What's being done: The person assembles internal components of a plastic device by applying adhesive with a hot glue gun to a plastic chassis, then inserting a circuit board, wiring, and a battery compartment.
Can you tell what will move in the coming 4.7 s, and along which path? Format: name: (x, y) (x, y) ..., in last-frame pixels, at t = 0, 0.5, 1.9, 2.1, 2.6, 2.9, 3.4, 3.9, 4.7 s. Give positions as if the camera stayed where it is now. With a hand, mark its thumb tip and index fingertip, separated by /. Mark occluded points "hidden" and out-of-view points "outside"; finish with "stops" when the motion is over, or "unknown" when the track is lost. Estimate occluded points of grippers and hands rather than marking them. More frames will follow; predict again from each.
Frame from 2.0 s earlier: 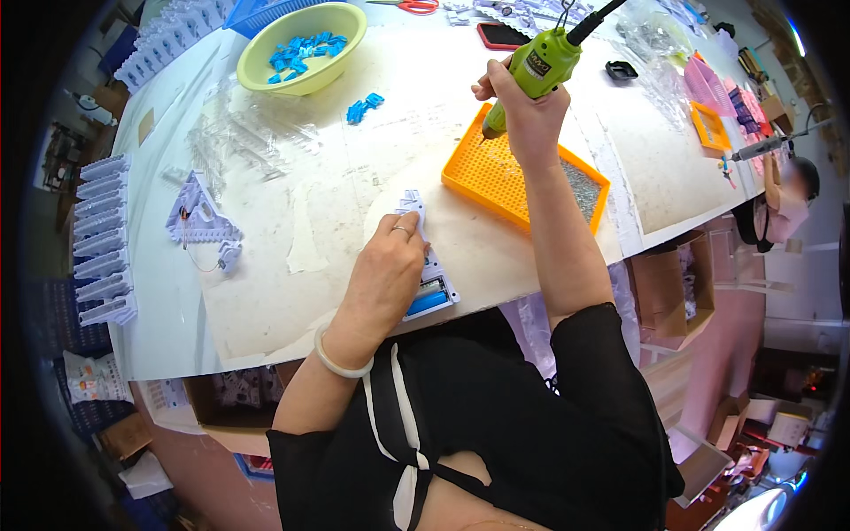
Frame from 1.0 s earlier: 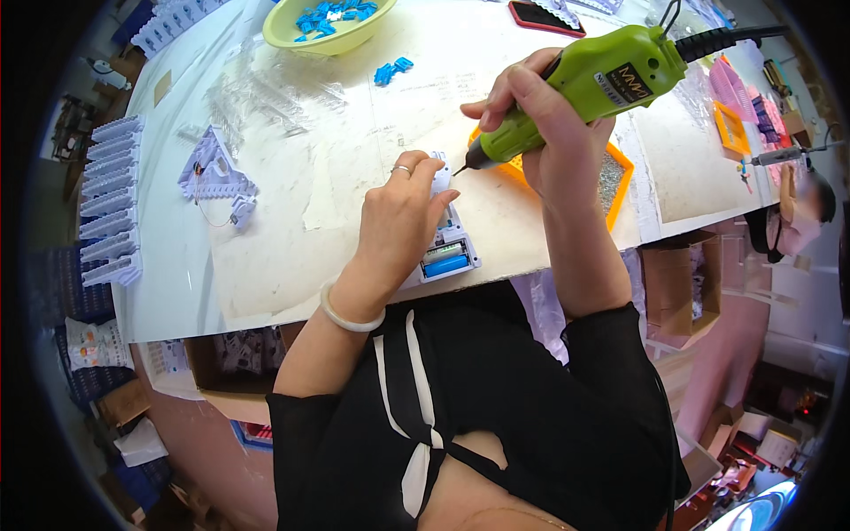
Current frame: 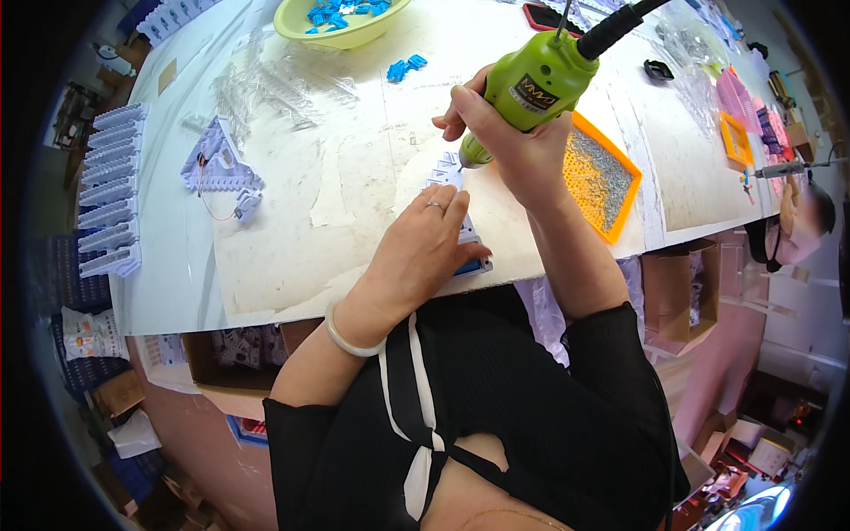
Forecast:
green electric screwdriver: (531, 90) (508, 72) (587, 72) (555, 110) (585, 52) (585, 54) (591, 58) (597, 84) (546, 80)
white stepped plastic chassis with batteries: (462, 223) (463, 227) (450, 230) (441, 222) (439, 221) (443, 221) stops
left hand: (474, 245)/(464, 197) (476, 274)/(460, 195) (455, 278)/(455, 202) (440, 270)/(452, 193) (439, 272)/(445, 194) (441, 273)/(447, 194) (472, 255)/(441, 199) (446, 207)/(435, 189) (458, 215)/(436, 196)
right hand: (454, 98)/(460, 96) (440, 89)/(445, 86) (553, 44)/(560, 46) (540, 36)/(547, 38) (545, 47)/(547, 48) (541, 48)/(546, 48) (548, 50)/(550, 52) (524, 74)/(522, 75) (459, 91)/(457, 91)

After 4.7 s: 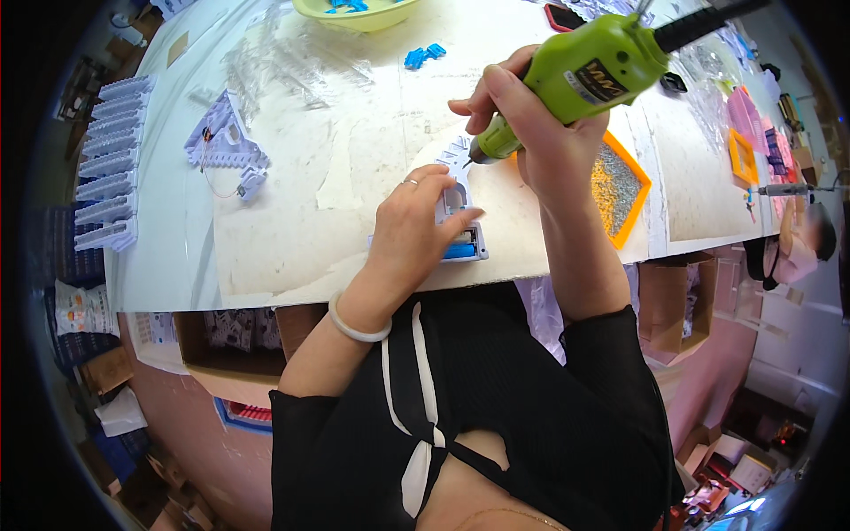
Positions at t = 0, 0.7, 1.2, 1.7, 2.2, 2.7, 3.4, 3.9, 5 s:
green electric screwdriver: (578, 80) (531, 72) (505, 61) (637, 67) (631, 81) (633, 86) (685, 118) (720, 128) (666, 146)
white stepped plastic chassis with batteries: (454, 206) (465, 216) (466, 218) (459, 205) (448, 185) (449, 187) (447, 179) (465, 230) (444, 194)
left hand: (469, 208)/(448, 186) (477, 260)/(462, 184) (474, 262)/(461, 183) (466, 255)/(465, 181) (464, 248)/(457, 214) (468, 247)/(453, 222) (475, 243)/(466, 214) (534, 164)/(524, 155) (451, 228)/(451, 188)
right hand: (489, 81)/(488, 81) (450, 81)/(454, 82) (429, 87)/(433, 82) (592, 50)/(594, 49) (585, 66)/(589, 65) (588, 71)/(594, 71) (637, 86)/(630, 88) (661, 86)/(655, 80) (584, 106)/(566, 129)

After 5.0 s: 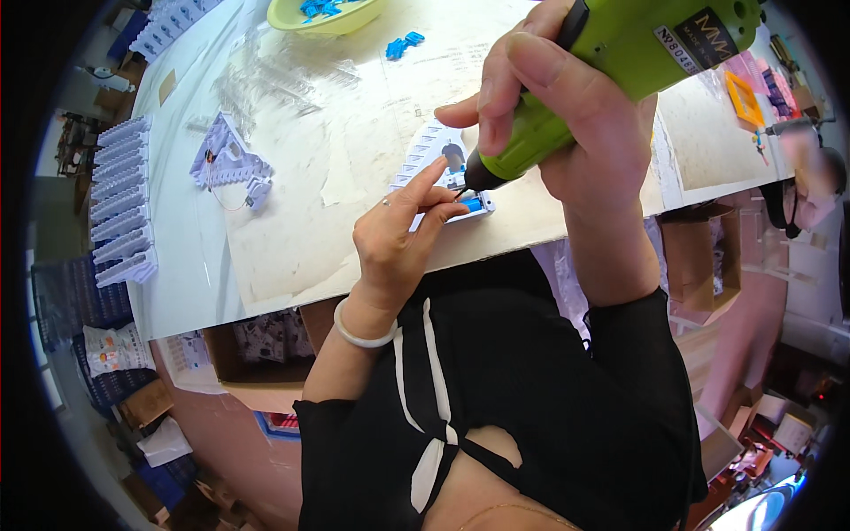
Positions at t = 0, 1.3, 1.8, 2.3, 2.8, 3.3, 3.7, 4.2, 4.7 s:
green electric screwdriver: (627, 60) (546, 71) (526, 72) (530, 55) (620, 36) (612, 38) (664, 39) (652, 45) (612, 76)
left hand: (453, 202)/(444, 160) (455, 227)/(468, 209) (459, 228)/(469, 211) (454, 229)/(465, 210) (448, 211)/(464, 192) (451, 212)/(462, 192) (480, 173)/(481, 140) (485, 173)/(478, 164) (438, 216)/(436, 202)
right hand: (532, 40)/(521, 66) (453, 96)/(454, 99) (440, 105)/(446, 105) (444, 98)/(444, 82) (572, 27)/(576, 26) (565, 31)/(568, 29) (605, 17)/(605, 17) (576, 28)/(564, 36) (508, 86)/(510, 90)

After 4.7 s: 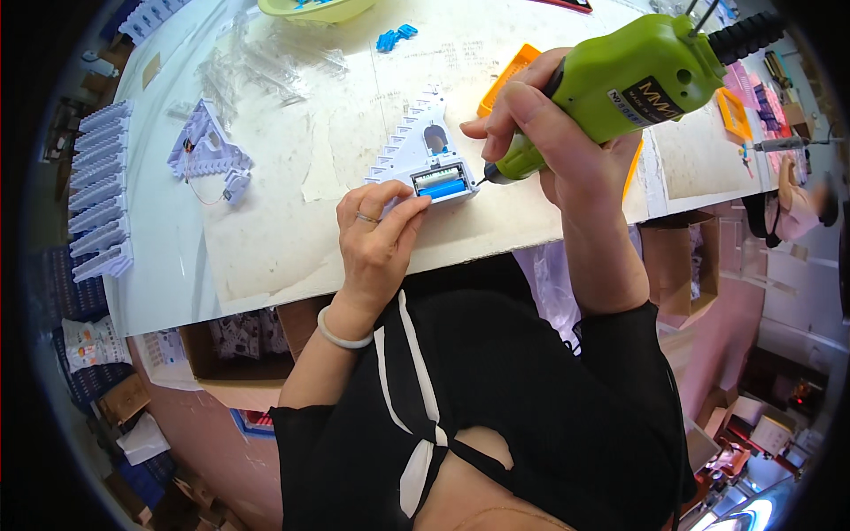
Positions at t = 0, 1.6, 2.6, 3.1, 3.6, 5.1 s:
green electric screwdriver: (622, 90) (646, 47) (651, 31) (606, 31) (607, 30) (457, 46)
left hand: (421, 217)/(421, 204) (409, 218)/(417, 204) (444, 194)/(436, 166) (409, 194)/(408, 174) (413, 188)/(411, 171) (392, 204)/(384, 195)
right hand: (512, 91)/(513, 95) (574, 26)/(579, 26) (590, 7)/(591, 3) (559, 15)/(565, 17) (559, 14)/(564, 16) (364, 54)/(360, 79)

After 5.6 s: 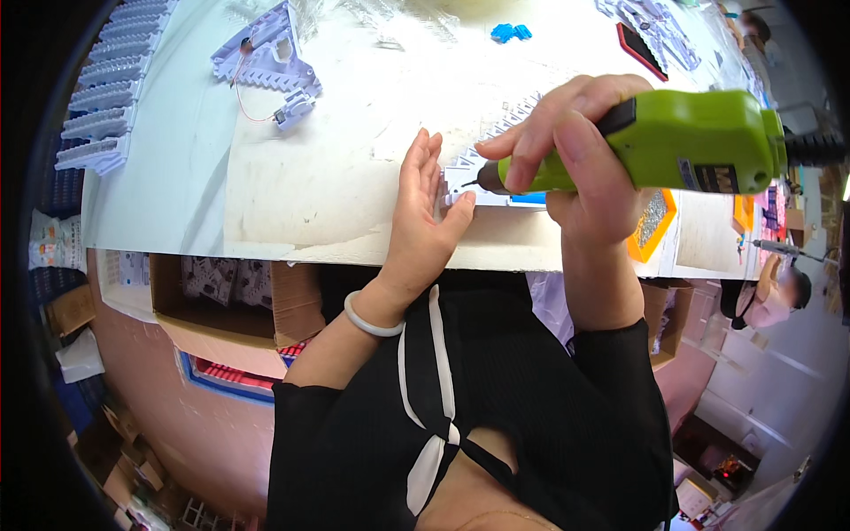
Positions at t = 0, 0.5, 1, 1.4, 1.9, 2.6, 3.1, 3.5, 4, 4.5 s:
green electric screwdriver: (651, 146) (614, 141) (594, 134) (583, 109) (731, 132) (711, 120) (700, 107) (695, 105) (688, 103) (741, 154)
white stepped plastic chassis with batteries: (481, 173) (484, 169) (476, 171) (473, 184) (502, 167) (496, 180) (501, 190) stops
left hand: (471, 197)/(427, 132) (475, 200)/(424, 133) (484, 205)/(420, 136) (476, 204)/(429, 135) (467, 178)/(452, 139) (484, 181)/(473, 158) (482, 187)/(473, 164) (487, 186)/(476, 167) (489, 190)/(477, 170) (486, 166)/(481, 125)
right hand: (566, 120)/(564, 102) (539, 135)/(531, 123) (465, 137)/(478, 148) (463, 136)/(471, 110) (700, 95)/(701, 95) (683, 93)/(684, 92) (674, 81)/(672, 81) (669, 79)/(668, 79) (659, 78)/(659, 80) (726, 116)/(714, 115)

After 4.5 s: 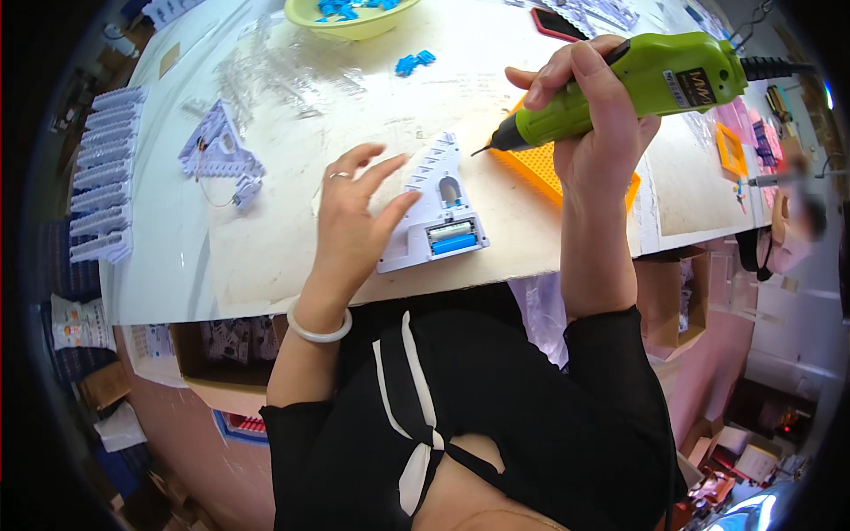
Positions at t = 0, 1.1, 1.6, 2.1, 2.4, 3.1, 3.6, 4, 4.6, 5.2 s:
green electric screwdriver: (631, 88) (626, 160) (557, 191) (533, 191) (529, 178) (514, 158) (504, 161) (498, 136) (492, 144) (477, 135)
white stepped plastic chassis with batteries: (433, 215) (442, 218) (443, 224) (444, 225) (444, 226) (448, 229) stops
left hand: (408, 200)/(393, 164) (419, 234)/(399, 225) (420, 227)/(414, 214) unknown
right hand: (590, 53)/(578, 61) (595, 122)/(581, 116) (474, 190)/(472, 172) (444, 190)/(445, 184) (425, 182)/(422, 195) (418, 163)/(416, 159) (406, 168)/(404, 171) (406, 156)/(410, 160) (397, 167)/(397, 169) (389, 155)/(399, 148)

